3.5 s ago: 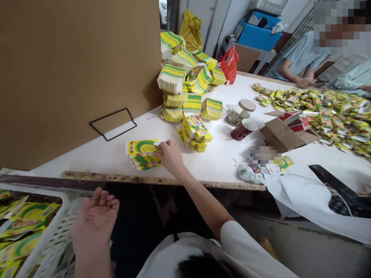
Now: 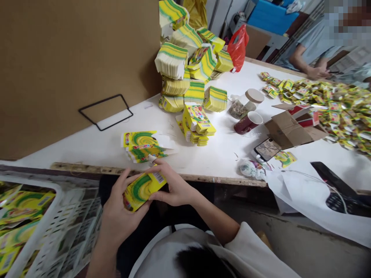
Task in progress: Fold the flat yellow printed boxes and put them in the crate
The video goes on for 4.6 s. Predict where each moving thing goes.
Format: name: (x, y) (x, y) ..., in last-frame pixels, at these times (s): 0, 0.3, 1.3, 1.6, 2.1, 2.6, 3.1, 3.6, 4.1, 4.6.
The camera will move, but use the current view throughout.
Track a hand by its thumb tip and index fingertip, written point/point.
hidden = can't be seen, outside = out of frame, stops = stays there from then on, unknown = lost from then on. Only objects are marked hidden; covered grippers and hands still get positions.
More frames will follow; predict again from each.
yellow printed box: (144, 189) (139, 191) outside hidden hidden hidden hidden hidden hidden hidden
yellow printed box: (141, 140) (141, 140) (140, 140) (139, 139) (123, 195) (110, 205) (124, 199) (134, 197) (148, 203) (147, 202)
left hand: (150, 194)/(130, 168) (149, 197)/(122, 172) (19, 223)/outside (107, 190)/(100, 182) (127, 192)/(132, 177) (118, 198)/(136, 186) (128, 202)/(128, 187) (161, 208)/(142, 174) (169, 207)/(155, 179) (164, 208)/(151, 186)
right hand: (149, 200)/(146, 174) (144, 191)/(143, 165) (150, 144)/(154, 139) (153, 145)/(153, 137) (148, 191)/(147, 183) (136, 222)/(136, 176) (144, 202)/(140, 189) (155, 195)/(146, 178) (164, 178)/(146, 174) (148, 206)/(141, 176)

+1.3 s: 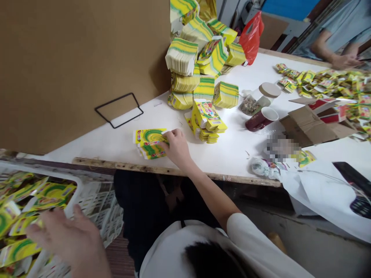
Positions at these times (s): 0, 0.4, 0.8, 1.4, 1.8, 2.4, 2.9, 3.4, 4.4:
yellow printed box: (151, 137) (151, 136) (137, 189) (126, 198) (139, 193) (148, 192) (160, 198) (158, 197) (154, 191)
left hand: (50, 209)/(34, 205) (122, 184)/(115, 176) (141, 186)/(144, 172) (133, 191)/(149, 181) (142, 195)/(142, 181) (172, 203)/(154, 170) (180, 203)/(166, 175) (175, 203)/(163, 182) (163, 198)/(146, 175)
right hand: (160, 141)/(164, 137) (163, 142)/(163, 134) (160, 186)/(159, 178) (151, 215)/(148, 172) (157, 196)/(153, 184) (166, 191)/(159, 173) (176, 174)/(158, 170) (160, 201)/(153, 172) (162, 199)/(159, 169)

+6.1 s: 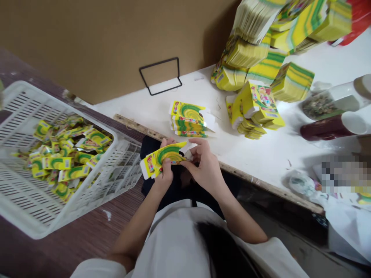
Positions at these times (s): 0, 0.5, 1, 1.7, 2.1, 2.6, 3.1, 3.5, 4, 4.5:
yellow printed box: (166, 158) (164, 159) (170, 157) (182, 161) (191, 174) (187, 159) (185, 168) (184, 163) (67, 141) (67, 141)
yellow printed box: (190, 110) (190, 110) (190, 110) (190, 110) (190, 110) (190, 110) (190, 110) (190, 110) (188, 112) (180, 120)
left hand: (168, 158)/(173, 147) (156, 155)/(169, 140) (152, 167)/(176, 142) (182, 183)/(172, 143) (187, 182)/(191, 159) (183, 171)/(178, 148) (185, 176)/(184, 154) (186, 175)/(183, 153) (106, 154)/(129, 146) (168, 153)/(177, 147)
right hand: (182, 162)/(188, 143) (179, 176)/(185, 140) (176, 177)/(177, 147) (187, 170)/(176, 163) (187, 163)/(184, 143) (192, 161)/(185, 144) (194, 178)/(185, 162) (186, 173)/(185, 146) (199, 120)/(200, 109) (196, 132)/(200, 117)

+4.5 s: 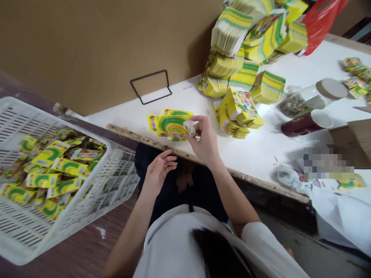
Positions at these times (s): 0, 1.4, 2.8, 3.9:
yellow printed box: (170, 125) (157, 158) (175, 168) (53, 162)
right hand: (187, 136)/(189, 122) (169, 177)/(169, 158) (177, 174)/(172, 148) (188, 140)/(190, 130)

